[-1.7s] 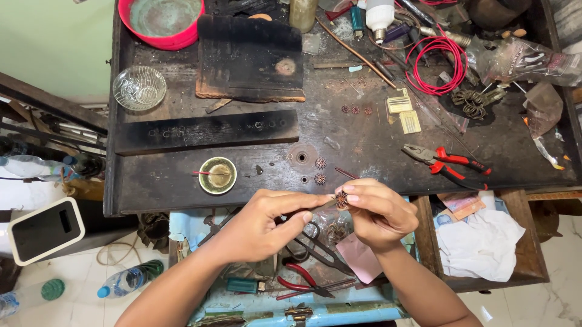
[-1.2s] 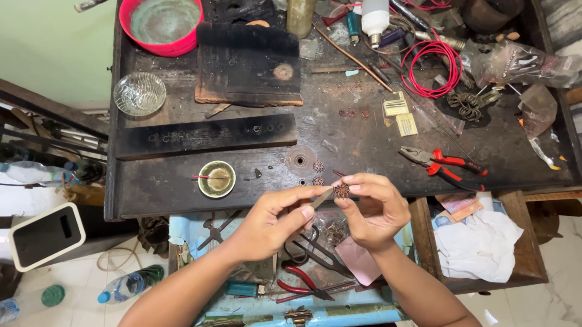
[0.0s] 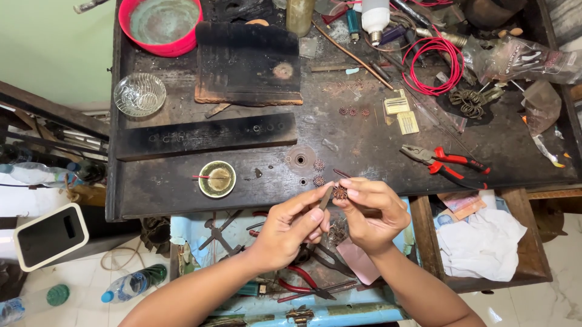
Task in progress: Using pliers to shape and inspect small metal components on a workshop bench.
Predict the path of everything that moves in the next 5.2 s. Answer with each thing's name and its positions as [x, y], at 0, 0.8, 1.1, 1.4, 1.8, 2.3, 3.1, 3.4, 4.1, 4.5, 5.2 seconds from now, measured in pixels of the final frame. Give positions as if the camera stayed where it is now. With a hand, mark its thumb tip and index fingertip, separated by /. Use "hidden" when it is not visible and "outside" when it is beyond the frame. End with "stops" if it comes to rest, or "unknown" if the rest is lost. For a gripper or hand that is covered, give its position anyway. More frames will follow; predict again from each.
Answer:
copper filigree bead: [340, 193] [345, 201] [340, 205] [338, 195] [339, 195] [340, 197] [338, 202] [336, 201] [336, 190] [333, 190] [332, 193]
small flat metal file: [325, 201] [321, 206] [317, 209] [313, 202] [316, 204] [316, 206] [311, 211] [310, 210] [312, 195] [315, 199] [315, 201]
left hand: [320, 215]/[331, 186] [314, 216]/[330, 196] [299, 211]/[317, 192] [300, 207]/[318, 188] [308, 210]/[328, 192] [309, 210]/[330, 194] [300, 213]/[326, 200] [298, 213]/[324, 200] [304, 204]/[321, 185] [309, 211]/[324, 183] [309, 212]/[322, 187]
right hand: [338, 199]/[350, 197] [340, 199]/[350, 206] [340, 203]/[346, 209] [338, 202]/[346, 196] [335, 202]/[346, 194] [336, 203]/[347, 198] [334, 203]/[343, 205] [331, 201]/[340, 204] [332, 196]/[344, 192] [329, 201]/[346, 187] [329, 200]/[340, 194]

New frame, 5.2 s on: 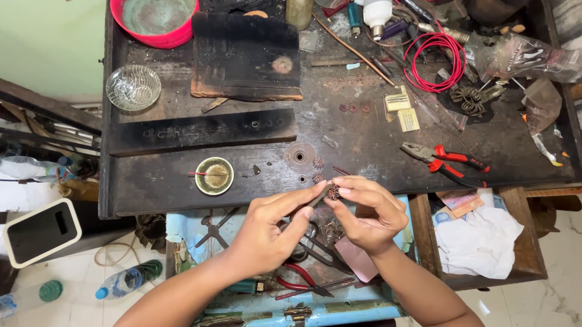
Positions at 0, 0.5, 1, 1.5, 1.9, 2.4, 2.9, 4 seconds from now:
copper filigree bead: [333, 192] [334, 190] [338, 189] [353, 183] [370, 156] [354, 151] [319, 177] [313, 189]
copper filigree bead: [318, 178] [318, 178] [318, 178] [318, 178] [318, 178] [317, 180] hidden [307, 191]
small flat metal file: [316, 200] [296, 193] [295, 210] [298, 234] [300, 253] [303, 276] stops
left hand: [310, 211]/[323, 186] [306, 204]/[312, 183] [313, 216]/[315, 203] [323, 278]/[327, 275] [328, 261]/[323, 257] [314, 191]/[319, 179] [309, 191]/[309, 171] [310, 191]/[306, 185]
right hand: [330, 198]/[342, 193] [331, 200]/[345, 192] [343, 198]/[347, 182] [360, 189]/[361, 172] [376, 162]/[376, 151] [352, 159]/[377, 143] [322, 188]/[354, 155] [317, 192]/[319, 186]

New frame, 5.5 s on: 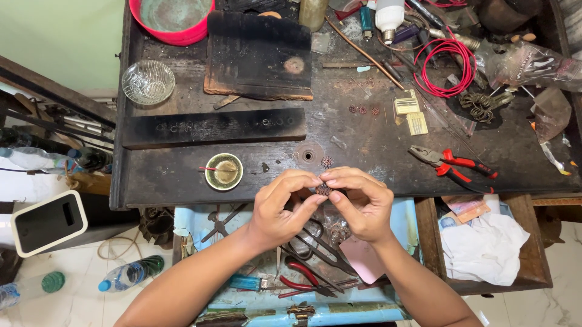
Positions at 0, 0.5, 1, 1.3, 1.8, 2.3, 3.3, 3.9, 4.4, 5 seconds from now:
copper filigree bead: [325, 190] [324, 188] [324, 184] [338, 167] [340, 175] [354, 176] [363, 165] stops
copper filigree bead: [320, 190] [319, 189] [320, 185] [328, 179] stops
dark iron snips with loop handles: [322, 250] [322, 250] [322, 250] [322, 250] [328, 256] [327, 263] [324, 211] [328, 207] stops
left hand: [322, 191]/[319, 183] [323, 191]/[318, 182] [319, 188]/[314, 177] [305, 183]/[303, 175] [312, 238]/[316, 236] [295, 248]/[302, 249] [323, 237]/[316, 234] [320, 232]/[309, 235] [316, 231]/[313, 231] [310, 230]/[307, 232]
right hand: [329, 192]/[330, 186] [329, 190]/[328, 185] [329, 186]/[328, 181] [347, 172]/[346, 164] [350, 180]/[348, 173] [356, 183]/[359, 173] [366, 173]/[371, 162] [363, 177]/[370, 164] [362, 175]/[369, 166] [362, 172]/[369, 166]

